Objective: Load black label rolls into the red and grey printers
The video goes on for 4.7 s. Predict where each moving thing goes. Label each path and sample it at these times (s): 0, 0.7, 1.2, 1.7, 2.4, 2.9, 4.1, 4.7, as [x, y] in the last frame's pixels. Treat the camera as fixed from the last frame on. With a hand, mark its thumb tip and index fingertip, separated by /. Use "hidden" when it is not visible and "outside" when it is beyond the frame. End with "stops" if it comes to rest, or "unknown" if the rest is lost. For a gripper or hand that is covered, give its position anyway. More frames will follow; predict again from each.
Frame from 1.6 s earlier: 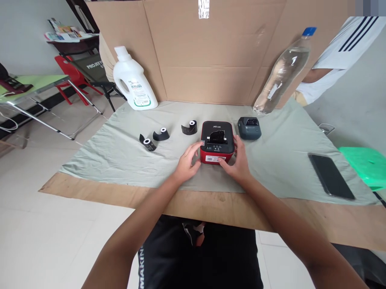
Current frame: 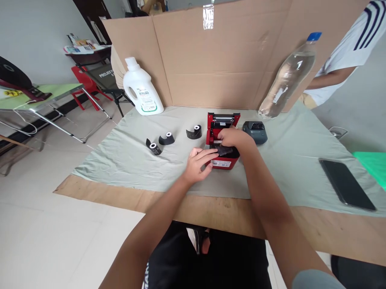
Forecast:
black label roll with white core: hidden [199, 142] [192, 139] [192, 141] [191, 142] [192, 143] [177, 129] [176, 131]
left hand: [212, 162]/[219, 156] [194, 145]/[193, 139] [192, 144]/[188, 138] [197, 147]/[190, 140] [196, 150]/[181, 133] [196, 150]/[185, 136] [201, 155]/[193, 142] [203, 153]/[193, 141]
right hand: [223, 144]/[220, 145] [202, 145]/[203, 140] [196, 143]/[194, 138] [193, 137]/[192, 132] [201, 141]/[195, 140] unknown

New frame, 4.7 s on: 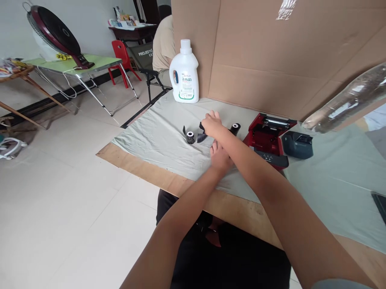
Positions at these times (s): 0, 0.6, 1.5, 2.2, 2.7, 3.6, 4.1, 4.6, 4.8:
red and black label printer: [268, 144] [268, 144] [268, 144] [268, 144] [268, 144] [269, 153] [268, 153] [265, 153] [264, 154]
black label roll with white core: [203, 128] [240, 122] [263, 143] [264, 145] [262, 143] [269, 151] hidden hidden hidden
left hand: [238, 154]/[229, 139] [233, 151]/[232, 142] [247, 161]/[256, 159] [251, 162]/[259, 161] [253, 163]/[260, 163] [254, 162]/[262, 163] [257, 163]/[264, 158] [259, 161]/[253, 138] [259, 163]/[250, 138]
right hand: [207, 131]/[205, 129] [238, 123]/[233, 120] [260, 146]/[258, 139] [263, 143]/[258, 145] [265, 140]/[258, 140] unknown

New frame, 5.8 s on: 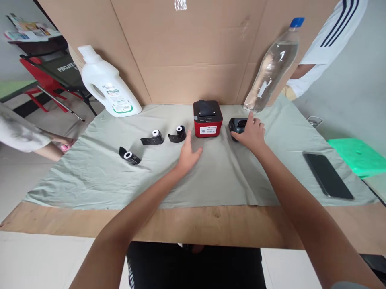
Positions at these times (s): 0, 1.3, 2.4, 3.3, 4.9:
small grey label printer: [239, 128] [215, 160] [215, 161] [212, 165] [212, 165]
black label roll with white core: [131, 157] [131, 157] [131, 157] [131, 157] [163, 137]
thin black label roll: hidden hidden [213, 152] [194, 152] [148, 150]
left hand: [202, 146]/[193, 128] [199, 170]/[208, 159] [206, 172]/[216, 156] [193, 154]/[191, 149] [196, 154]/[198, 155]
right hand: [231, 131]/[247, 113] [206, 172]/[226, 146] [221, 142]/[216, 141] [198, 155]/[193, 152] [170, 151]/[172, 149]

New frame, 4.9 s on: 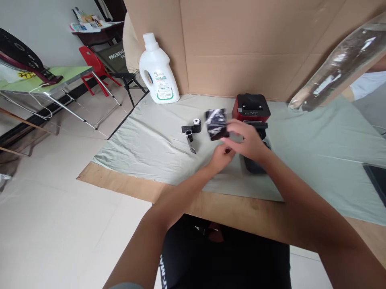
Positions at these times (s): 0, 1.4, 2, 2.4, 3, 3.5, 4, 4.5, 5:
red and black label printer: [251, 109] [251, 109] [251, 109] [251, 109] [251, 109] [251, 109] [251, 109] [252, 114] [260, 141]
small grey label printer: [256, 159] [256, 159] [259, 156] [259, 156] [259, 157] [282, 141] [294, 133] [299, 137] [299, 137]
black label roll with white core: [218, 124] [258, 143] [259, 148] hidden hidden hidden hidden hidden hidden
left hand: [237, 147]/[238, 148] [239, 150]/[239, 152] [248, 163]/[256, 161] [241, 158]/[248, 159] [235, 157]/[243, 155] [238, 159]/[243, 152] [245, 163]/[247, 147] [246, 122]/[242, 105] [240, 161]/[240, 137]
right hand: [223, 138]/[224, 137] [257, 149]/[257, 147] [270, 124]/[266, 118] [261, 146]/[256, 138] [270, 152]/[271, 140] [269, 152]/[304, 131] [282, 139]/[320, 121] [250, 125]/[262, 105] [257, 158]/[276, 134]

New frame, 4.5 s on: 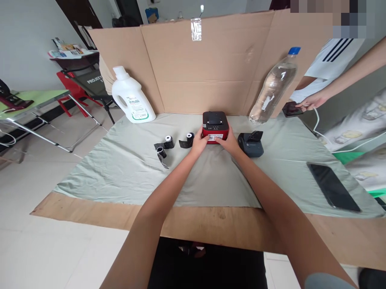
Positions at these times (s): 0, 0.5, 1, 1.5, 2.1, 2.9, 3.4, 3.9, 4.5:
red and black label printer: [215, 128] [219, 152] [220, 156] [220, 156] [219, 157] [219, 154] [219, 159] stops
black label roll with white core: hidden hidden hidden hidden [218, 142] [218, 154] [204, 156] [194, 154] [192, 152]
left hand: [211, 135]/[207, 121] [205, 172]/[203, 149] [200, 171]/[203, 156] [199, 170]/[204, 158] [199, 172]/[204, 159] [208, 178]/[214, 178] [192, 160]/[194, 155] [191, 158]/[190, 152] [192, 158]/[189, 150]
right hand: [215, 137]/[224, 120] [219, 167]/[231, 144] [219, 174]/[234, 150] [220, 174]/[235, 149] [230, 152]/[225, 147] [225, 154]/[221, 155] [210, 158]/[205, 158] [197, 157]/[195, 154] [195, 154]/[191, 150]

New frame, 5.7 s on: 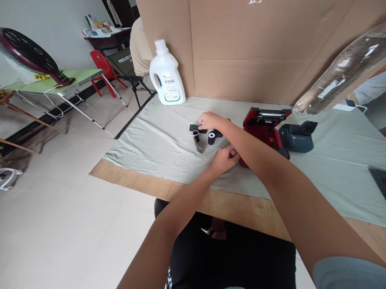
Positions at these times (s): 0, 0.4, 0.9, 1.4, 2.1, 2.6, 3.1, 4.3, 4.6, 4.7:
red and black label printer: [264, 136] [264, 136] [264, 136] [264, 136] [264, 136] [264, 136] [261, 149] [258, 146] stops
black label roll with white core: [202, 127] [205, 126] [238, 122] [247, 146] [271, 133] [262, 138] [266, 143] hidden hidden hidden
left hand: [238, 156]/[233, 157] [237, 156]/[232, 156] [230, 140]/[228, 148] [241, 146]/[237, 138] [252, 160]/[253, 147] [257, 169]/[266, 161] [257, 169]/[265, 160] [256, 159]/[262, 146] [257, 159]/[261, 144] [256, 159]/[257, 140]
right hand: [199, 130]/[200, 127] [204, 131]/[204, 127] [242, 127]/[240, 121] [252, 144]/[257, 151] [273, 136]/[267, 132] [263, 140]/[258, 138] [287, 119]/[282, 122] [279, 143]/[275, 127] [283, 144]/[278, 130] [285, 144]/[280, 130]

